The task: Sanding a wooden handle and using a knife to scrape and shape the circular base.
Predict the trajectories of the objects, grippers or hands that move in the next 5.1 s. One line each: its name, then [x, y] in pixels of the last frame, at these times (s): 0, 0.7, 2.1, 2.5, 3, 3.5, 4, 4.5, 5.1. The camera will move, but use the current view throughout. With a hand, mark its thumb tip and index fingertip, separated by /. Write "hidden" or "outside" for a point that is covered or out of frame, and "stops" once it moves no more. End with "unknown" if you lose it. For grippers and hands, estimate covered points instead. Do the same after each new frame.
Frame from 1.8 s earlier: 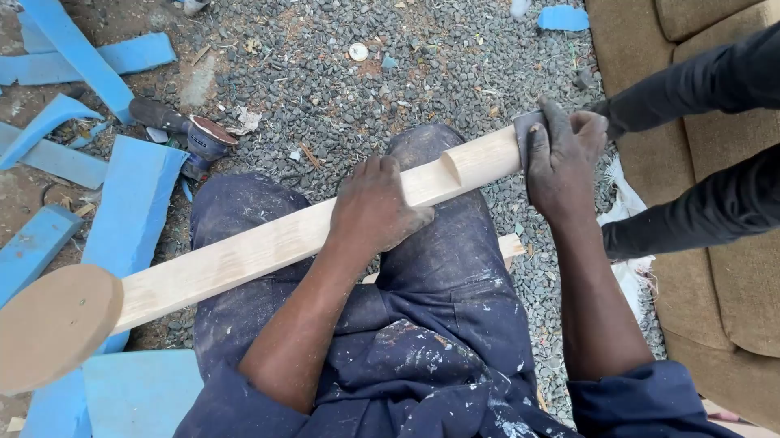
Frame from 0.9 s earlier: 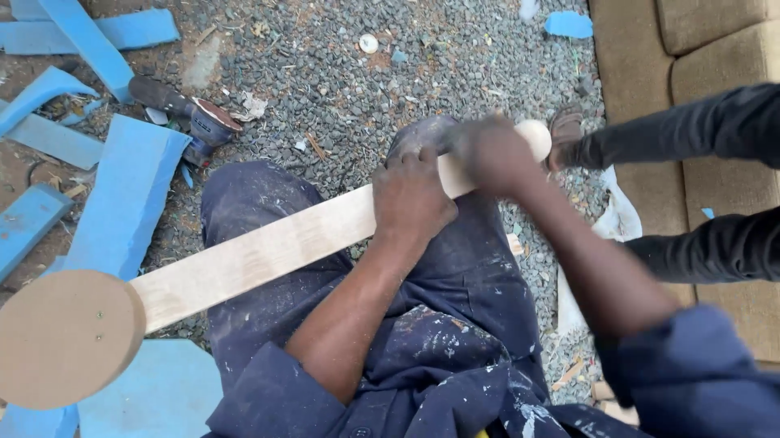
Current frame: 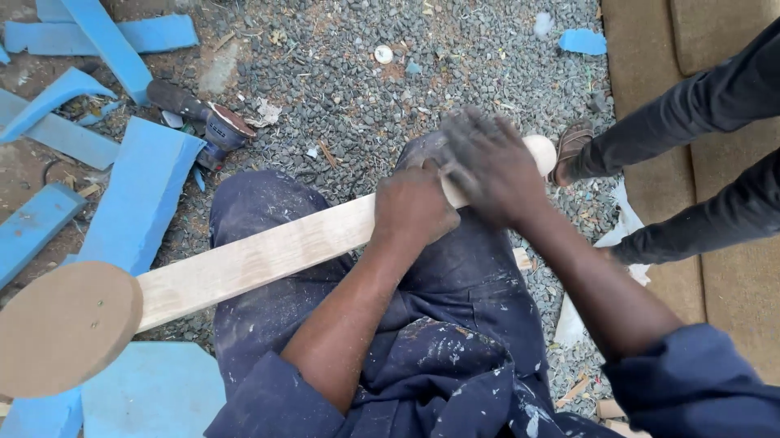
wooden handle with round disc base: [290, 247] [290, 252] [283, 249] [276, 248] [275, 259] [295, 252] [290, 251] [295, 246] [289, 235]
folded dark grey sandpaper: [448, 162] hidden [446, 189] [454, 194] [480, 157] [503, 124] [480, 145] hidden hidden
right hand: [445, 168]/[445, 129] [516, 126]/[511, 113] [444, 181]/[439, 157] [448, 187]/[440, 152] [495, 138]/[481, 134] [506, 124]/[511, 140] [489, 150]/[493, 161] [482, 157]/[476, 150] [467, 167]/[462, 158]

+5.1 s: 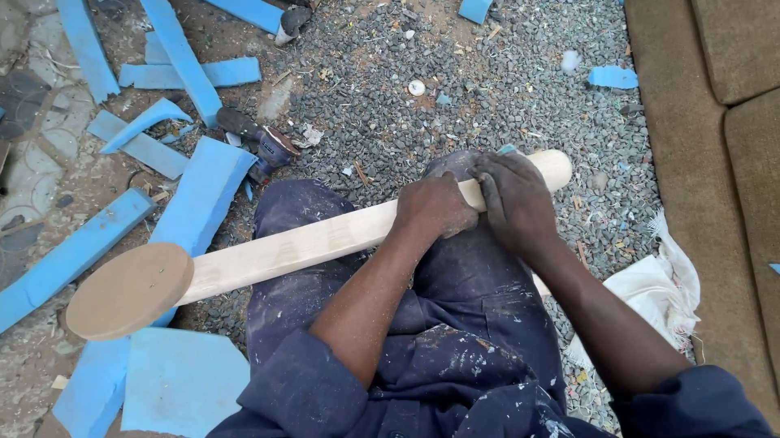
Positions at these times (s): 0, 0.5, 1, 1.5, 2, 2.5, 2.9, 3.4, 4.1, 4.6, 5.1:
wooden handle with round disc base: [323, 241] [314, 251] [300, 258] [305, 263] [312, 257] [306, 259] [306, 258] [302, 260] [307, 248] [302, 253] [293, 245]
folded dark grey sandpaper: hidden hidden hidden [567, 201] [551, 240] [496, 187] [489, 175] [502, 181] [535, 255] [531, 222] [528, 176]
left hand: [472, 215]/[444, 194] [464, 216]/[440, 192] [453, 245]/[433, 224] [510, 232]/[500, 197] [491, 243]/[480, 200] [492, 230]/[479, 207] [495, 232]/[484, 200] [499, 235]/[483, 201] [508, 230]/[496, 193] [486, 222]/[481, 184] [482, 207]/[471, 184]
right hand: [482, 176]/[478, 169] [490, 169]/[493, 157] [506, 159]/[508, 144] [570, 172]/[554, 154] [547, 216]/[531, 188] [506, 196]/[492, 182] [493, 182]/[481, 178] [503, 187]/[497, 161] [551, 225]/[544, 203] [528, 211]/[522, 180] [533, 162]/[521, 150]

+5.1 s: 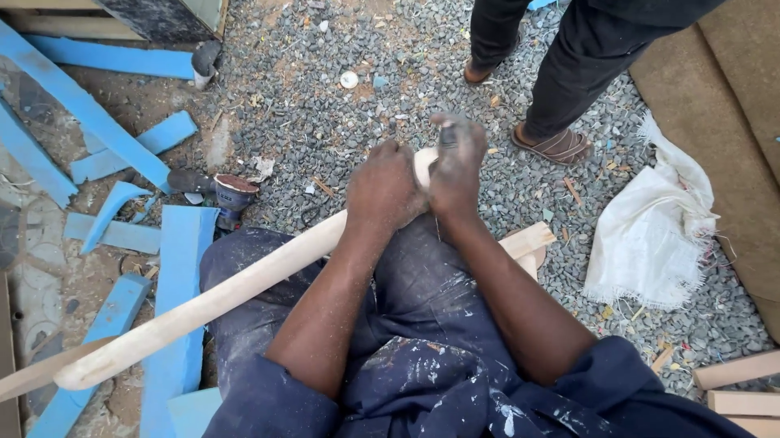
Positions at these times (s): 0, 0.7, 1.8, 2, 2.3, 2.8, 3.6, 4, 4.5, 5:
folded dark grey sandpaper: [444, 146] hidden hidden [419, 152] [404, 142] [433, 147] [435, 156] [436, 161] [421, 140] [439, 161]
right hand: [442, 131]/[429, 121] [406, 138]/[409, 120] [410, 137]/[403, 125] [408, 142]/[431, 129] [405, 143]/[382, 128] [430, 130]/[401, 108] [403, 115]/[396, 105] [425, 144]/[415, 129] [409, 135]/[394, 106] [435, 124]/[410, 120]

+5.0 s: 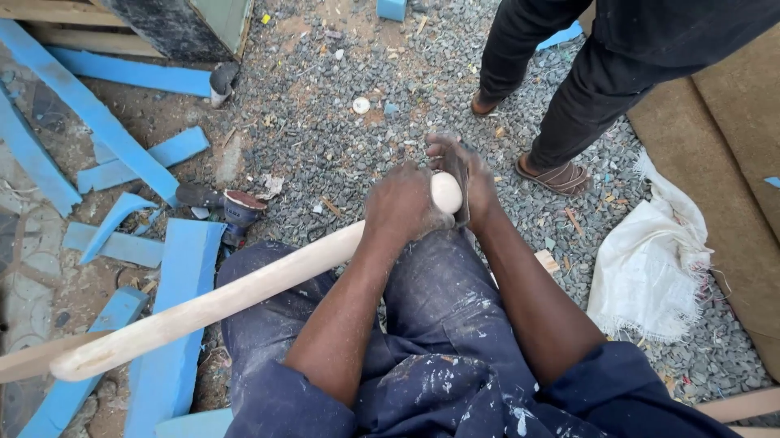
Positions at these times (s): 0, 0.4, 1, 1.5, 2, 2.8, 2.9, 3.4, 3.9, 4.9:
wooden handle with round disc base: [250, 288] [249, 290] [251, 287] [248, 284] [252, 287] [257, 273] [262, 274] [276, 281] [297, 289] [290, 297]
folded dark grey sandpaper: [457, 180] [461, 196] [462, 192] [467, 216] [465, 207] [470, 219] [493, 205] [492, 225] [511, 206] [496, 207]
left hand: [430, 204]/[424, 193] [434, 207]/[424, 191] [435, 205]/[422, 190] [437, 208]/[423, 187] [435, 209]/[423, 185] [433, 214]/[424, 193] [436, 214]/[425, 189] [452, 231]/[436, 192] [476, 269]/[452, 219] [453, 246]/[439, 205]
right hand: [456, 144]/[429, 139] [456, 152]/[425, 150] [454, 147]/[428, 143] [455, 168]/[429, 158] [439, 152]/[433, 155] [458, 168]/[444, 154] [510, 156]/[482, 146] [498, 188]/[486, 176] [527, 187]/[520, 171] [461, 230]/[473, 177]

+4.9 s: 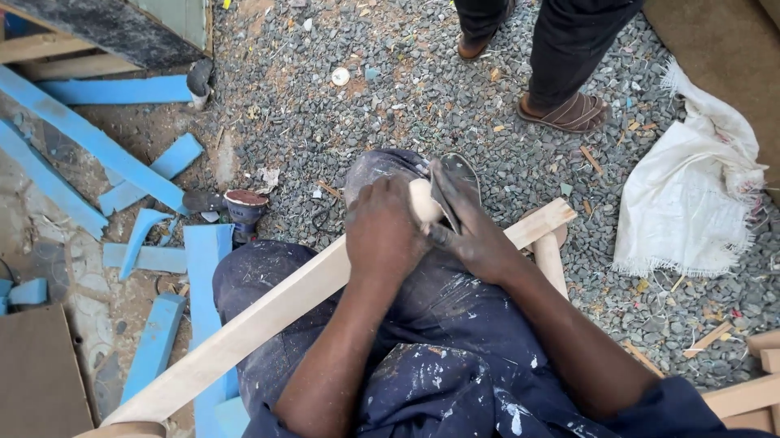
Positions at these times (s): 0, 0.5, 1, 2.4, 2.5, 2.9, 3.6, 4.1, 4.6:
wooden handle with round disc base: [266, 316] [273, 321] [269, 331] [260, 340] [267, 332] [281, 318] [289, 307] [280, 312] [285, 308]
folded dark grey sandpaper: [456, 189] [451, 196] [458, 221] [421, 170] [424, 163] [448, 153] [430, 137] [417, 126] [435, 115]
left hand: [425, 233]/[403, 193] [429, 221]/[410, 187] [430, 215]/[410, 186] [402, 239]/[387, 214] [409, 226]/[390, 201] [425, 202]/[405, 179] [418, 202]/[392, 176] [419, 204]/[393, 173] [420, 205]/[401, 171]
right hand: [418, 222]/[430, 158] [452, 215]/[444, 187] [467, 238]/[451, 194] [402, 180]/[424, 134] [408, 164]/[435, 121] [443, 153]/[461, 124] [408, 119]/[411, 108] [392, 115]/[389, 122] [409, 90]/[389, 105]

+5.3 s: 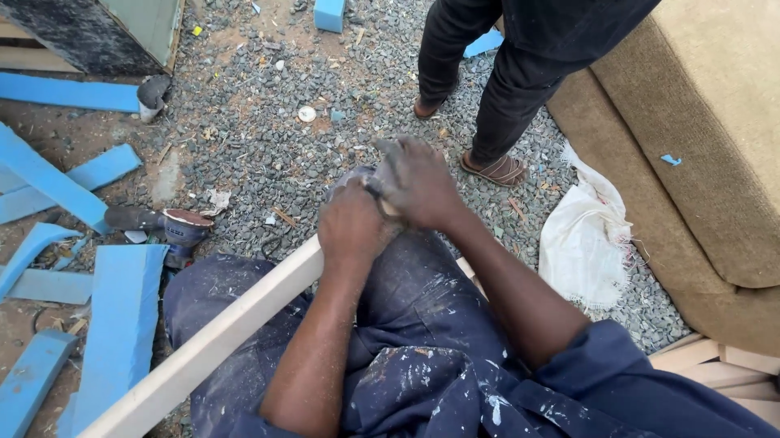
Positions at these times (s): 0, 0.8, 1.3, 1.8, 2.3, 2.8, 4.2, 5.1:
wooden handle with round disc base: [238, 319] [241, 327] [248, 324] [250, 327] [230, 319] [232, 321] [232, 332] [221, 327]
folded dark grey sandpaper: [380, 185] [403, 152] [418, 130] [412, 130] [406, 130] [400, 130] hidden hidden
left hand: [393, 214]/[369, 189] [341, 245]/[329, 240] [347, 245]/[330, 230] [344, 240]/[325, 226] [352, 238]/[328, 212] [363, 241]/[351, 210] [364, 245]/[356, 213] [356, 239]/[347, 204]
right hand: [376, 188]/[377, 145] [386, 150]/[390, 141] [421, 137]/[416, 133] [350, 210]/[337, 183] [390, 140]/[385, 118] [402, 120]/[394, 116] [357, 163]/[365, 157] [331, 183]/[347, 170]

